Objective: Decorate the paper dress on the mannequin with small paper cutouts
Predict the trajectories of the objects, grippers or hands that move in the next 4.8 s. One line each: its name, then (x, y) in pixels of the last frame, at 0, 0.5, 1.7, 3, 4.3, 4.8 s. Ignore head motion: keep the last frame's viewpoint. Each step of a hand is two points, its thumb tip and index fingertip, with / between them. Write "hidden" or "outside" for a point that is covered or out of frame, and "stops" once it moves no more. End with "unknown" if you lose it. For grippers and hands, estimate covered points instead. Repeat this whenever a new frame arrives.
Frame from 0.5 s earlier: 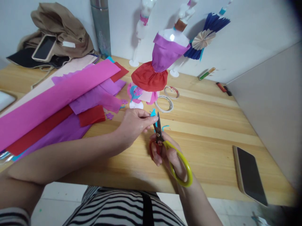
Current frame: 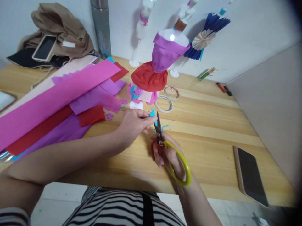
right hand: (169, 148)/(152, 140) (164, 147)/(151, 141) (160, 147)/(152, 143) stops

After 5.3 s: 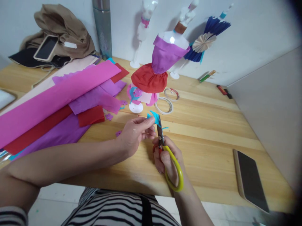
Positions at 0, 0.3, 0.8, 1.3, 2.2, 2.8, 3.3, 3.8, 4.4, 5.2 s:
left hand: (158, 117)/(153, 125) (159, 120)/(153, 124) (159, 121)/(153, 125) (158, 125)/(153, 130) (155, 124)/(152, 128) (156, 124)/(153, 128) (156, 124)/(153, 128) (156, 124)/(153, 128) (159, 124)/(153, 131) (159, 124)/(153, 131)
right hand: (162, 148)/(154, 145) (162, 148)/(154, 146) (172, 150)/(154, 145) (173, 152)/(152, 143) (174, 156)/(150, 143) (170, 157)/(149, 142) (171, 157)/(150, 145) (170, 156)/(151, 146) (171, 156)/(153, 147) (173, 158)/(154, 148)

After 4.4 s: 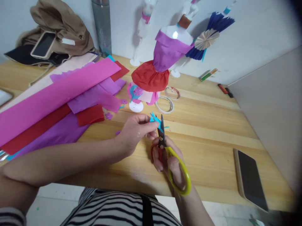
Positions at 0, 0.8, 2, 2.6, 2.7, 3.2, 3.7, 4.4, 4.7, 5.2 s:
right hand: (172, 156)/(154, 147) (174, 158)/(155, 148) (171, 157)/(153, 149) (172, 157)/(154, 149) (172, 157)/(155, 149) (172, 157)/(156, 149) (170, 157)/(154, 150) (168, 157)/(154, 150) (168, 157)/(154, 150) (166, 155)/(154, 151)

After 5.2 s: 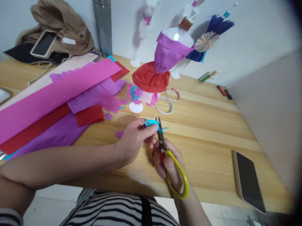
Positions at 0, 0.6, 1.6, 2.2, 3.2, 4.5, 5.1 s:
small turquoise paper cutout: (152, 123) (152, 122) (156, 126) (156, 127) stops
left hand: (162, 126)/(155, 132) (161, 126)/(153, 133) (162, 132)/(154, 136) (161, 134)/(155, 136) stops
right hand: (165, 156)/(154, 152) (164, 154)/(153, 152) (174, 159)/(152, 151) (174, 161)/(150, 146) (175, 161)/(150, 147) (175, 161)/(151, 149) (175, 160)/(154, 152)

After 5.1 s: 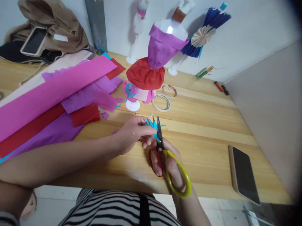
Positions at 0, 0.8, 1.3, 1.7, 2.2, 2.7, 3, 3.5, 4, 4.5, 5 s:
scissors with yellow and red handles: (161, 148) (164, 147) (164, 148) (163, 147) (174, 139) (157, 138) (158, 141) stops
small turquoise paper cutout: (153, 126) (154, 125) (155, 126) (155, 128) (157, 127) (157, 125) (158, 125) (153, 117) (154, 112) (150, 109) (148, 106)
left hand: (157, 133)/(153, 135) (159, 131)/(154, 132) (158, 133)/(153, 134) (159, 135)/(152, 136) (162, 134)/(153, 134) (162, 128)/(155, 131) (162, 128)/(154, 130) (158, 121)/(155, 119) (158, 117)/(155, 114) (151, 112)/(153, 108) (153, 111)/(154, 101)
right hand: (171, 158)/(151, 150) (170, 157)/(154, 151) (177, 159)/(151, 150) (174, 158)/(151, 148) (172, 141)/(162, 136) (162, 138)/(158, 129) (162, 132)/(158, 132) (159, 125)/(158, 122) (162, 120)/(158, 124) (153, 120)/(156, 123) (149, 114)/(151, 116)

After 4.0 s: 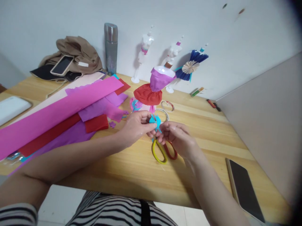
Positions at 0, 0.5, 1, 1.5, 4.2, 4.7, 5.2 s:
small turquoise paper cutout: (156, 122) (154, 119) (152, 117) (139, 135) (132, 140) (132, 140) hidden
small purple paper flower: (122, 141) (122, 141) (122, 141) (122, 141) (156, 122) stops
left hand: (159, 126)/(157, 124) (154, 122)/(156, 119) (155, 121)/(156, 114) (151, 104)/(145, 112) (153, 126)/(152, 128) (157, 127)/(155, 127) (159, 129)/(155, 131)
right hand: (163, 128)/(160, 132) (155, 127)/(158, 131) (153, 123)/(154, 125) (140, 138)/(146, 141) (157, 124)/(154, 120) (154, 122)/(158, 125) (154, 123)/(159, 126)

